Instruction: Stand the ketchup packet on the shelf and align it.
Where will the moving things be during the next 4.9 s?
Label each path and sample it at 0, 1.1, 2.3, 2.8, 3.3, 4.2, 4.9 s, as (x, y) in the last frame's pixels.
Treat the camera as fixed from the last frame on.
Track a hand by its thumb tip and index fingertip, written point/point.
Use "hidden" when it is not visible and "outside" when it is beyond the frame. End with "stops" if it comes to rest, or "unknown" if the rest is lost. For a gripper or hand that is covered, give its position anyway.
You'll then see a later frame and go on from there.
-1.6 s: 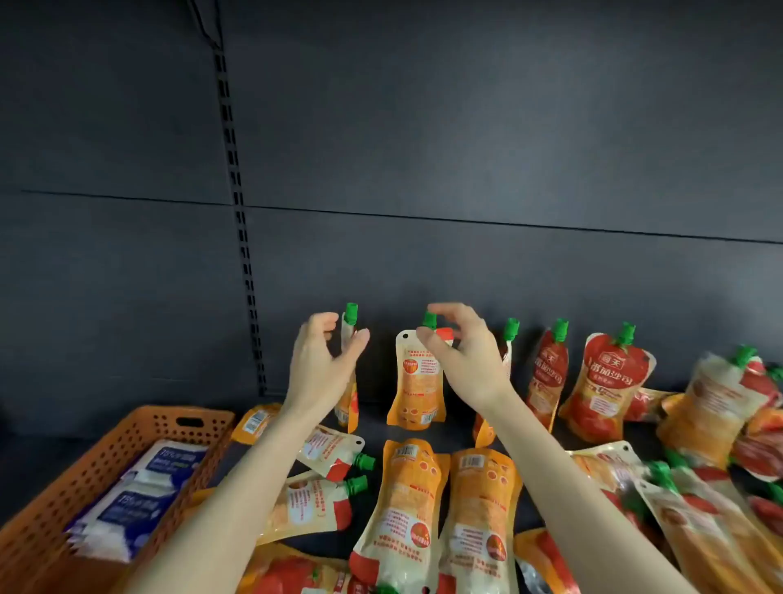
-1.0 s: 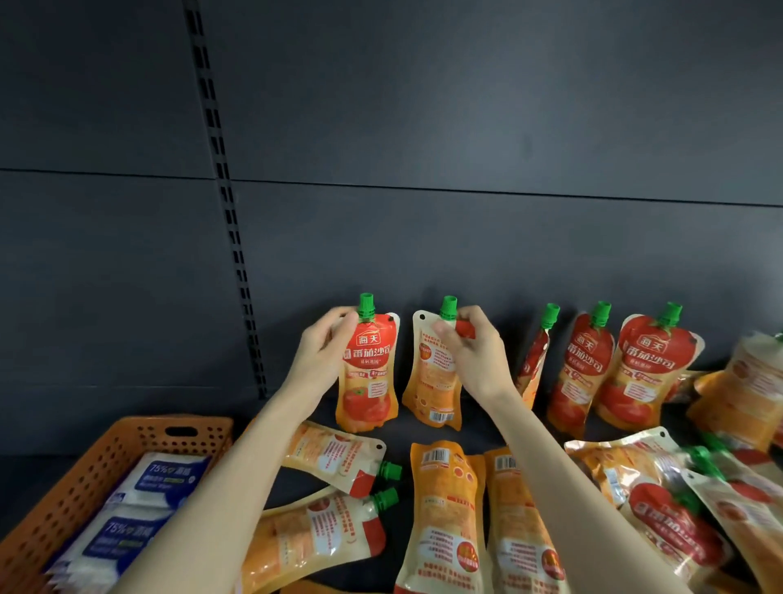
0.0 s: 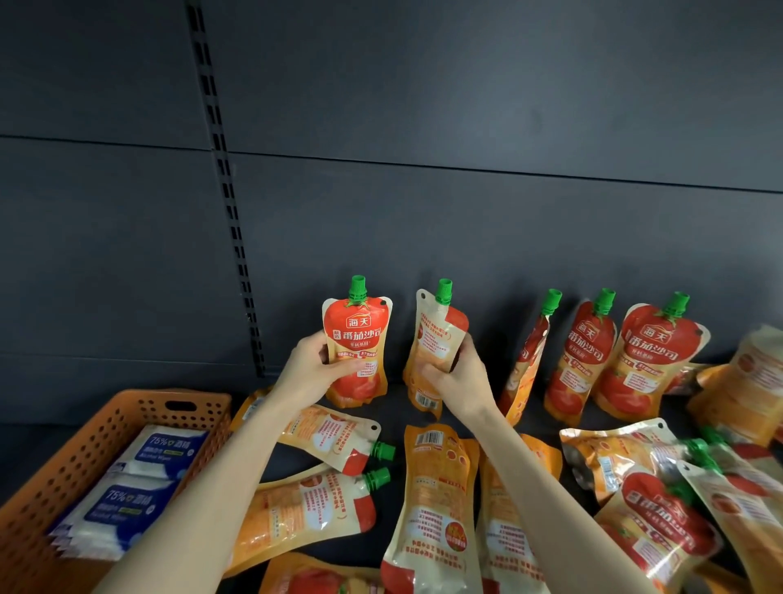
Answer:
red ketchup pouch with green cap: (526, 365) (526, 365) (526, 365) (526, 365) (533, 360) (533, 367) (503, 362)
left hand: (366, 361)/(359, 336) (363, 368)/(356, 341) (344, 363)/(320, 335) (511, 379)/(502, 360) (554, 330)/(529, 321) (570, 352)/(524, 318) (523, 369)/(489, 333)
right hand: (416, 360)/(436, 329) (420, 358)/(427, 333) (441, 368)/(462, 338) (594, 374)/(584, 367) (595, 335)/(601, 319) (586, 360)/(585, 332) (577, 365)/(578, 336)

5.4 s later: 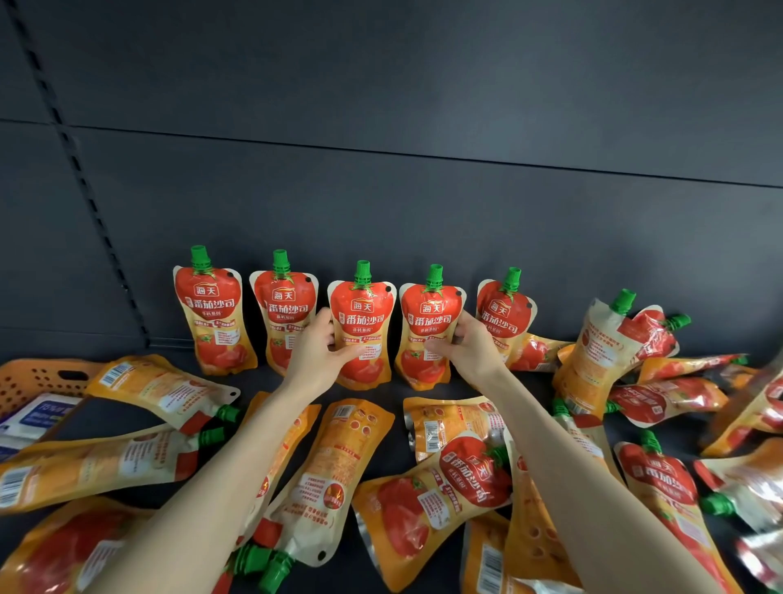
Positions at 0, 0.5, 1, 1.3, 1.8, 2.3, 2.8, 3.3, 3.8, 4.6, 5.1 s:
red ketchup pouch with green cap: (163, 392) (163, 392) (163, 392) (163, 392) (163, 392) (158, 396) (149, 402) (150, 364) (186, 358) stops
red ketchup pouch with green cap: (92, 467) (92, 467) (92, 467) (92, 467) (92, 467) (92, 467) (92, 467) (92, 467) (72, 457) (65, 376) (106, 375)
left hand: (367, 344)/(348, 316) (365, 344)/(347, 314) (366, 343)/(331, 306) (343, 376)/(338, 356) (125, 453)/(130, 438) (160, 408)/(177, 374) (120, 418)/(180, 383) (113, 363)/(124, 354) (97, 461)/(100, 424) (63, 386)/(113, 351) (117, 397)/(142, 344)
right hand: (423, 340)/(432, 314) (426, 340)/(439, 311) (439, 346)/(455, 316) (437, 364)/(437, 348) (237, 438)/(239, 420) (188, 409)/(216, 388) (178, 401)/(195, 390) (158, 352)/(166, 339) (195, 358)/(194, 342) (193, 369)/(198, 351) (193, 369)/(197, 351)

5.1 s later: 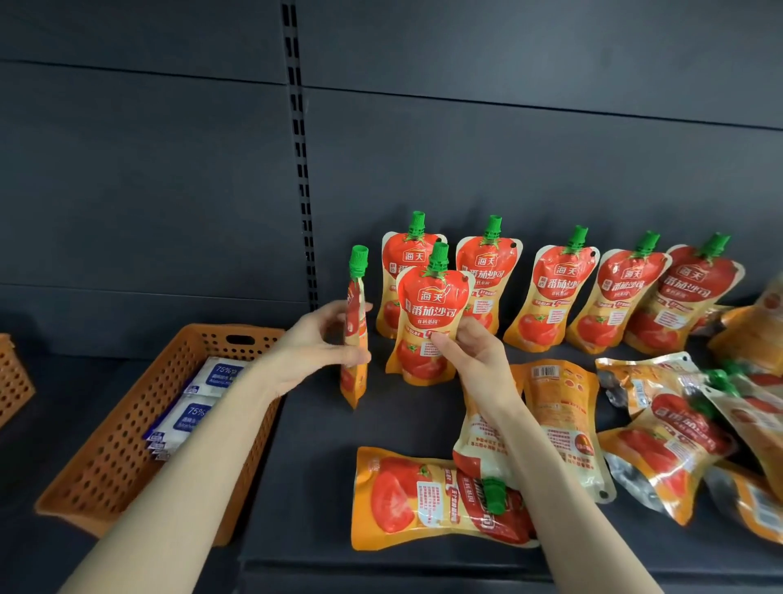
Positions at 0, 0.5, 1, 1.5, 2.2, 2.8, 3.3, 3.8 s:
red ketchup pouch with green cap: (428, 325) (426, 319) (420, 307) (420, 307) (408, 298) stops
red ketchup pouch with green cap: (355, 337) (345, 316) (345, 306) stops
red ketchup pouch with green cap: (486, 435) (486, 435) (486, 435) (486, 435) (486, 435) (507, 422) (535, 404) (514, 350)
red ketchup pouch with green cap: (566, 426) (566, 426) (566, 426) (566, 426) (566, 426) (572, 425) (629, 405) (578, 342)
left hand: (377, 357)/(371, 308) (362, 336)/(343, 307) (359, 336)/(343, 300) (359, 336)/(338, 302) (501, 424)/(484, 398) (525, 506)/(511, 442) (535, 418)/(528, 395) (538, 312)/(528, 276)
right hand: (436, 332)/(435, 314) (413, 336)/(427, 309) (412, 329)/(429, 303) (413, 330)/(433, 302) (560, 405)/(552, 388) (589, 514)/(553, 441) (644, 423)/(614, 401) (587, 316)/(585, 297)

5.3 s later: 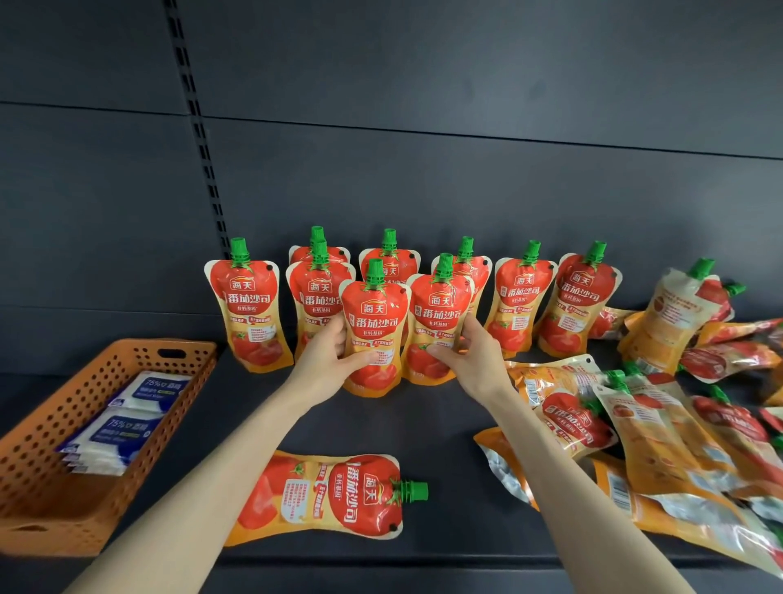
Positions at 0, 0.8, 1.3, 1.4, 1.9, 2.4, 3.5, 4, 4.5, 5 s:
red ketchup pouch with green cap: (373, 337) (383, 312) stops
red ketchup pouch with green cap: (436, 328) (446, 316) stops
red ketchup pouch with green cap: (316, 496) (316, 496) (315, 496) (328, 500) (349, 514) (358, 525) (355, 370) (343, 367) stops
red ketchup pouch with green cap: (544, 441) (544, 441) (541, 441) (539, 450) (510, 479) (504, 478) (430, 368) stops
left hand: (382, 349)/(368, 308) (373, 380)/(346, 336) (397, 473)/(364, 441) (398, 464)/(367, 438) (393, 500)/(357, 469) (399, 503)/(365, 487) (362, 402)/(352, 364) (340, 403)/(335, 373) (348, 412)/(331, 371) (348, 412)/(328, 369)
right hand: (429, 340)/(443, 312) (443, 349)/(462, 325) (501, 457)/(496, 442) (493, 474)/(486, 455) (479, 505)/(520, 455) (504, 475)/(550, 467) (414, 408)/(427, 368) (415, 406)/(436, 373) stops

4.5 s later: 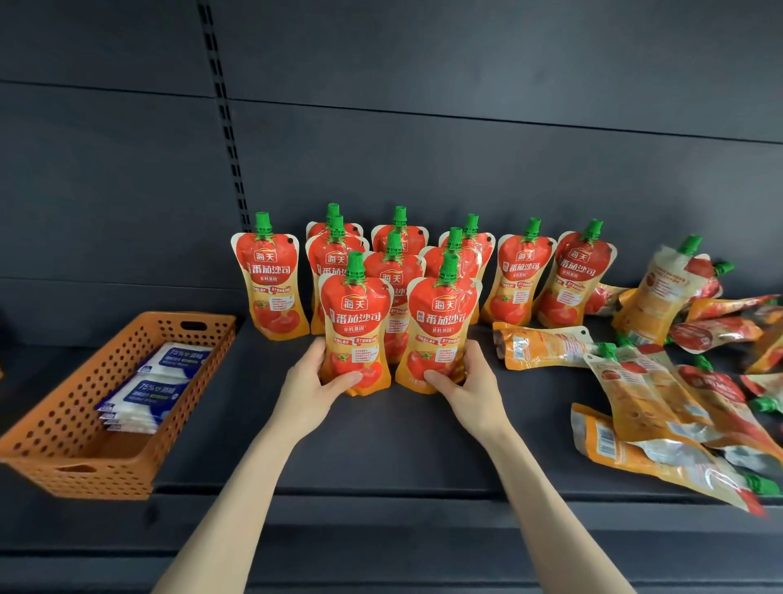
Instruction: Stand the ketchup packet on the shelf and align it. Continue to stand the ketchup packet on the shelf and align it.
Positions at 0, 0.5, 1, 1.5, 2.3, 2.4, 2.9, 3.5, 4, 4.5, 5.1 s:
red ketchup pouch with green cap: (657, 295) (657, 295) (657, 295) (657, 295) (661, 297) (663, 296) (647, 294) (634, 292) (642, 284) (700, 271) (547, 336)
red ketchup pouch with green cap: (701, 278) (701, 278) (701, 278) (701, 278) (701, 278) (701, 278) (701, 278) (690, 290) (697, 282) (750, 262) (629, 311)
left hand: (364, 370)/(348, 334) (363, 370)/(344, 333) (366, 407)/(358, 381) (657, 495)/(671, 488) (664, 315)/(642, 298) (678, 300)/(649, 283) (684, 283)/(656, 261) (661, 297)/(641, 273) (661, 287)/(645, 264) (703, 243)/(697, 242) (575, 311)/(540, 282)
right hand: (426, 369)/(442, 344) (424, 369)/(442, 340) (468, 382)/(474, 360) (738, 453)/(719, 444) (689, 306)/(680, 291) (694, 292)/(671, 286) (680, 298)/(661, 293) (679, 287)/(687, 301) (681, 284)/(683, 285) (739, 272)/(725, 268) (620, 317)/(617, 299)

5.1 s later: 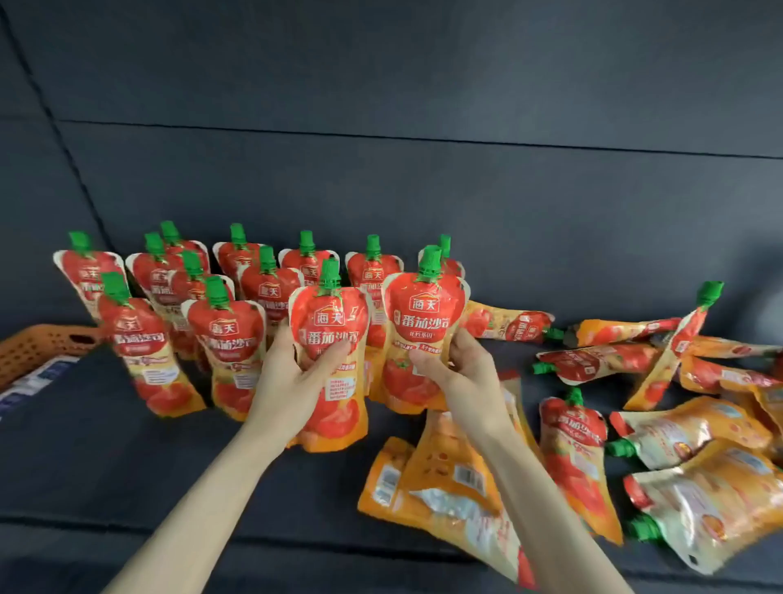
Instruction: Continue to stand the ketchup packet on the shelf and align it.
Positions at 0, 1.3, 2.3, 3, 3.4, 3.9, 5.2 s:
red ketchup pouch with green cap: (329, 365) (252, 384) stops
red ketchup pouch with green cap: (418, 339) (339, 373) stops
red ketchup pouch with green cap: (403, 370) (403, 370) (403, 370) (403, 370) (407, 367) (398, 370) (458, 331)
red ketchup pouch with green cap: (514, 410) (514, 410) (514, 410) (514, 410) (519, 424) (551, 348) (549, 343)
left hand: (346, 339)/(325, 306) (261, 406)/(245, 367) (261, 410)/(241, 394) (498, 415)/(464, 379) (474, 363)/(444, 339) (460, 365)/(430, 337) (480, 310)/(426, 261)
right hand: (411, 346)/(418, 325) (331, 391)/(350, 353) (422, 387)/(424, 376) (494, 378)/(514, 366) (515, 377)/(521, 375) (549, 304)/(551, 301) (520, 298)/(517, 286)

